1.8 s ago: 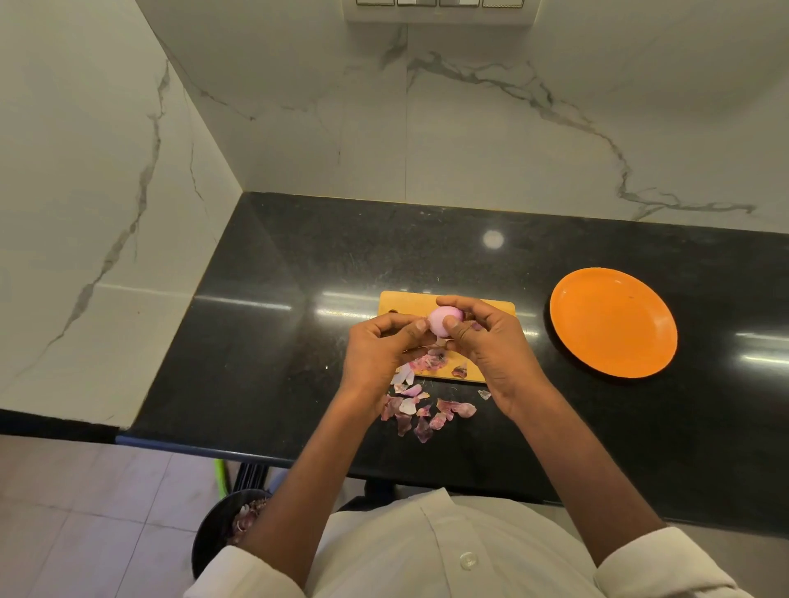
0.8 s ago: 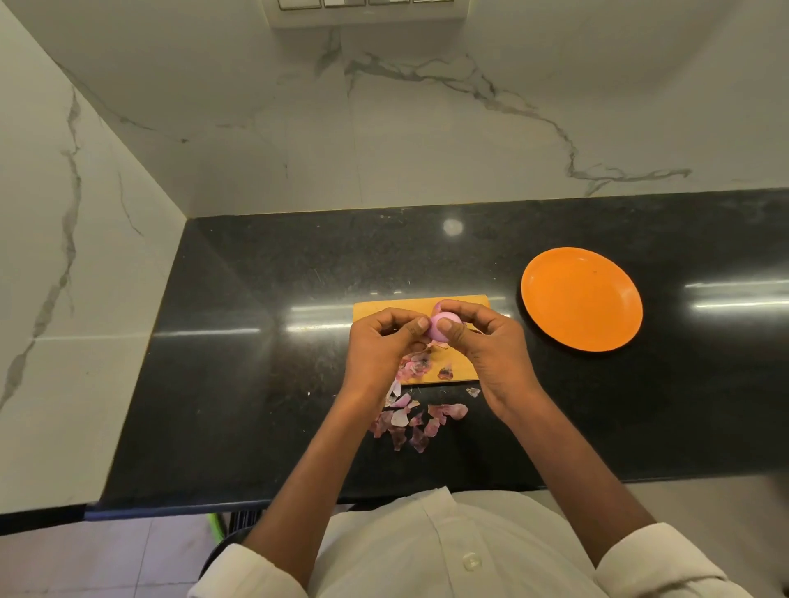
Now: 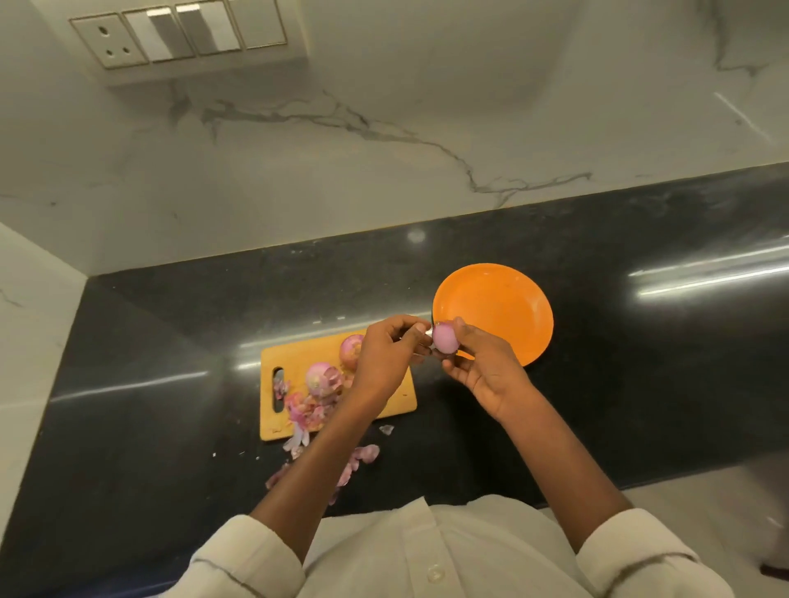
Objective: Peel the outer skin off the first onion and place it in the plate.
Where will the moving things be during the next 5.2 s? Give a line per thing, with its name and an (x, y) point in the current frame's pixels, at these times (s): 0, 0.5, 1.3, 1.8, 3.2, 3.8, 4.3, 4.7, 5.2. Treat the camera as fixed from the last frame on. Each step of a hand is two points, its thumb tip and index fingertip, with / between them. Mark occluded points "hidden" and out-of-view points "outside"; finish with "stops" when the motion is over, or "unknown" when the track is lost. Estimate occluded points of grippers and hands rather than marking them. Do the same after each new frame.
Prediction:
small pink onion: (446, 337) (477, 319) (382, 347) (352, 353) (329, 385) (331, 383) (328, 384) (326, 386) (321, 381)
left hand: (421, 327)/(429, 326) (463, 309)/(464, 311) (366, 347)/(369, 344) (332, 356)/(333, 356) (310, 389)/(310, 380) (315, 386)/(313, 383) (312, 386)/(314, 388) (309, 389)/(312, 387) (301, 391)/(301, 385)
right hand: (457, 321)/(448, 324) (485, 302)/(474, 308) (389, 340)/(375, 331) (353, 360)/(351, 338) (331, 383)/(318, 367) (330, 385)/(322, 363) (334, 382)/(322, 363) (328, 386)/(320, 362) (335, 376)/(322, 360)

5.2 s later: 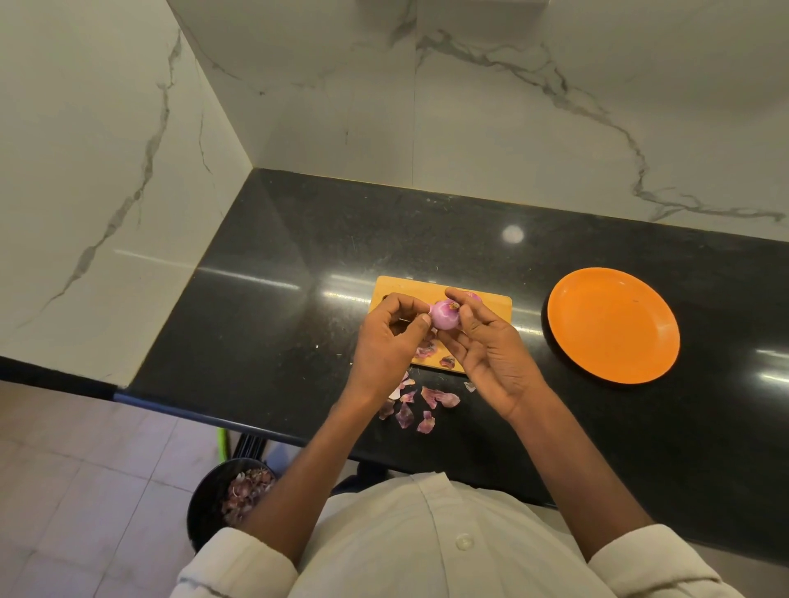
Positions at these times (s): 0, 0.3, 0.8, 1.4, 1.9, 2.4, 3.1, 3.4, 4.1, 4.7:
small pink onion: (445, 314) (443, 324) (446, 323) (449, 319) (441, 318) (437, 321) (433, 323) (437, 324) (428, 334) (431, 332)
left hand: (426, 316)/(426, 311) (427, 320)/(426, 309) (433, 321)/(432, 310) (439, 320)/(434, 306) (439, 312)/(426, 314) (427, 320)/(428, 302) (411, 311)/(413, 314) (418, 316)/(419, 305) (435, 336)/(426, 322) (426, 336)/(424, 321)
right hand: (460, 314)/(449, 297) (456, 313)/(441, 305) (455, 311)/(441, 304) (461, 306)/(444, 299) (452, 308)/(437, 301) (447, 307)/(429, 304) (446, 312)/(430, 306) (447, 313)/(434, 306) (441, 321)/(429, 315) (444, 306)/(425, 317)

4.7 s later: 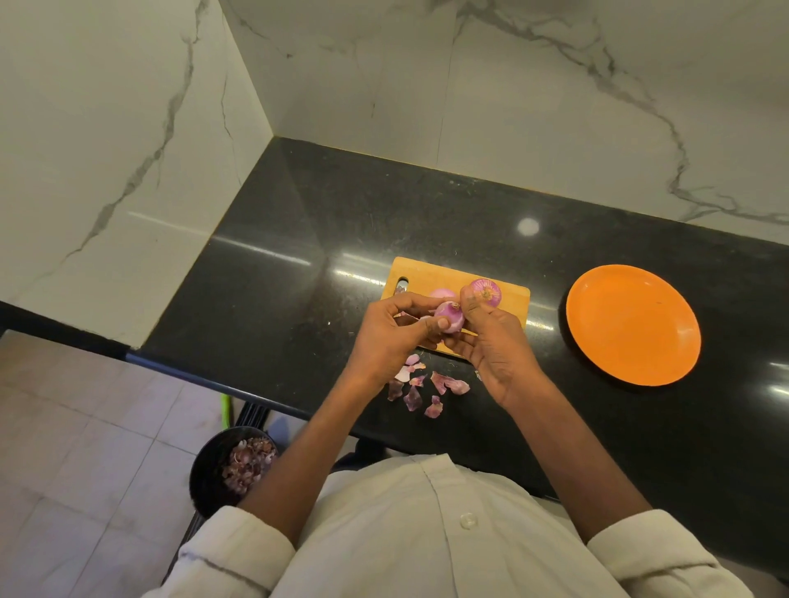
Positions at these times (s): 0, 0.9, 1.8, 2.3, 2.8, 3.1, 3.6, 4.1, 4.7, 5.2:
small pink onion: (449, 317) (444, 316) (446, 306) (441, 310) (437, 313) (436, 312) (441, 315) (442, 317) (439, 317) (439, 304)
left hand: (444, 321)/(443, 306) (434, 315)/(433, 298) (439, 317)/(436, 296) (432, 311)/(433, 301) (440, 316)/(431, 305) (422, 318)/(425, 305) (440, 315)/(437, 306) (428, 311)/(430, 308) (427, 314)/(431, 302) (427, 311)/(429, 297)
right hand: (465, 292)/(444, 302) (449, 305)/(444, 294) (458, 302)/(450, 291) (455, 301)/(446, 295) (450, 303)/(440, 295) (450, 299)/(438, 295) (444, 307)/(439, 294) (450, 308)/(439, 295) (449, 310)/(438, 299) (454, 304)/(446, 292)

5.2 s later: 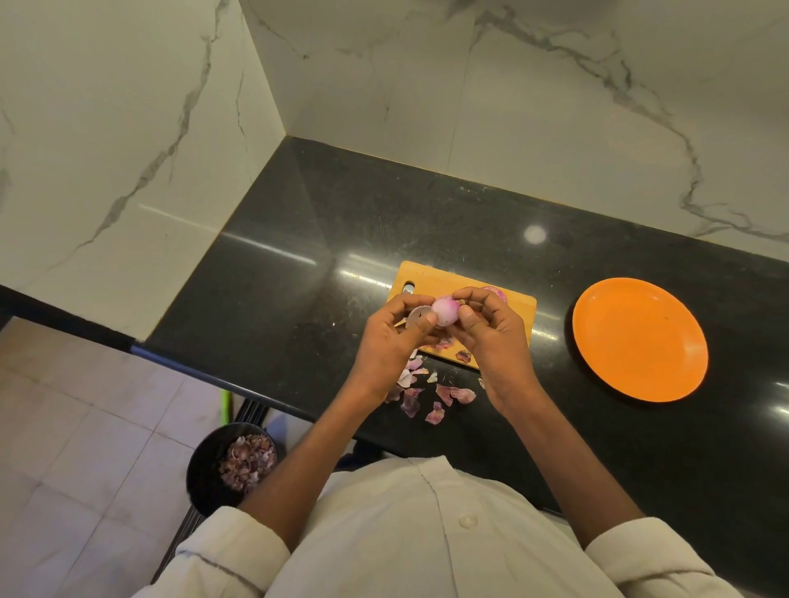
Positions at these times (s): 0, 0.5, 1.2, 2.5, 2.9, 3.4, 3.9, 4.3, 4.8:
small pink onion: (445, 311) (428, 326) (441, 325) (438, 326) (434, 321) (430, 326) (435, 325) (436, 331) (442, 334)
left hand: (433, 318)/(435, 303) (433, 329)/(425, 322) (435, 331)/(435, 317) (428, 317)/(423, 321) (431, 318)/(431, 305) (435, 320)/(431, 312) (430, 330)/(427, 310) (439, 333)/(436, 315) (443, 334)/(445, 321)
right hand: (460, 311)/(453, 299) (437, 325)/(438, 312) (454, 322)/(444, 308) (445, 321)/(439, 312) (449, 319)/(442, 308) (441, 324)/(437, 315) (446, 324)/(449, 309) (445, 326)/(445, 312) (452, 317)/(449, 328)

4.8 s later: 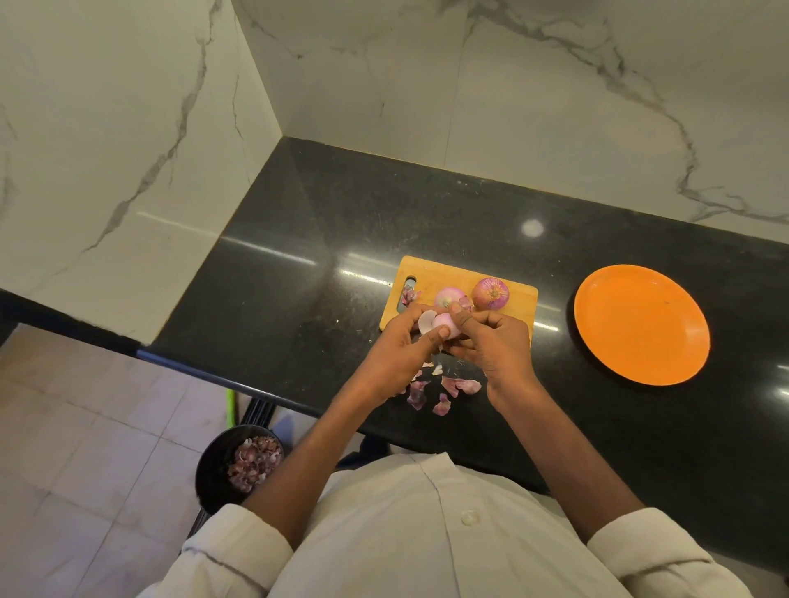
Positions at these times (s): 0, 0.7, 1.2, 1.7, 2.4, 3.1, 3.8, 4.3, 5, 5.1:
left hand: (448, 325)/(449, 312) (438, 335)/(449, 328) (434, 312)/(443, 309) (450, 322)/(451, 306) (448, 319)/(447, 312) (441, 318)/(439, 322) (425, 313)/(430, 324) (406, 319)/(412, 320) (420, 320)/(425, 323) (420, 316)/(426, 324)
right hand: (455, 308)/(453, 320) (456, 309)/(450, 323) (453, 305)/(442, 308) (465, 294)/(450, 324) (468, 293)/(455, 319) (464, 292)/(450, 318) (444, 314)/(441, 320) (438, 335)/(443, 308) stops

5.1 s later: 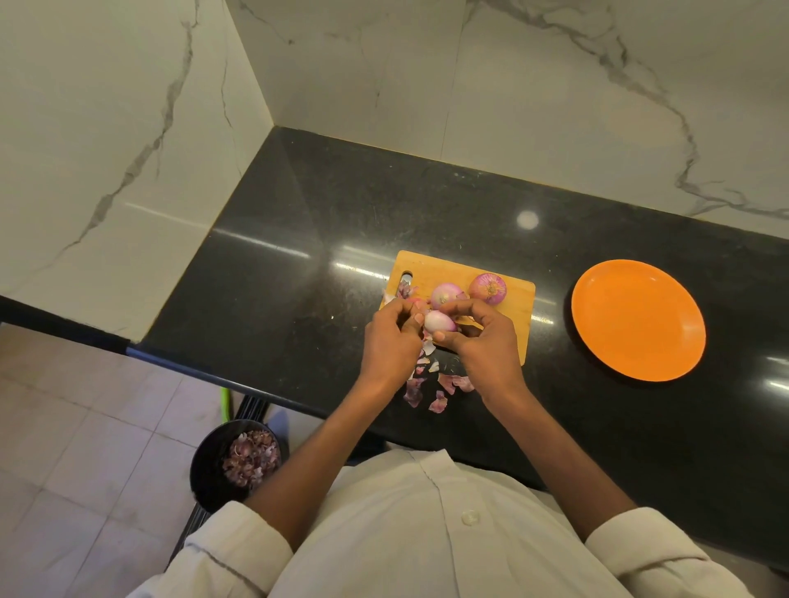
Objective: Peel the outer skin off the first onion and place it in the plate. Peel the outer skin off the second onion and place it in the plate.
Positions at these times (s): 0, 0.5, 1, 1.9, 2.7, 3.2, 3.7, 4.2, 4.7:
small pink onion: (439, 323) (457, 314) (452, 319) (465, 312) (607, 320) (612, 317) (605, 323) stops
pale pink partly peeled onion: (446, 297) (446, 297) (446, 297) (446, 297) (446, 297) (446, 297) (454, 301) (426, 318) (438, 298)
left hand: (417, 313)/(423, 321) (437, 318)/(438, 313) (445, 325)/(437, 325) (446, 312)/(446, 315) (559, 323)/(553, 332) (485, 338)/(510, 334) (455, 319)/(457, 282) (445, 333)/(431, 300) (429, 282)/(444, 281)
right hand: (433, 334)/(440, 308) (466, 310)/(449, 297) (463, 308)/(445, 303) (467, 318)/(467, 292) (606, 319)/(619, 314) (593, 320)/(613, 302) (478, 314)/(477, 287) (462, 339)/(444, 328) (449, 306)/(454, 282)

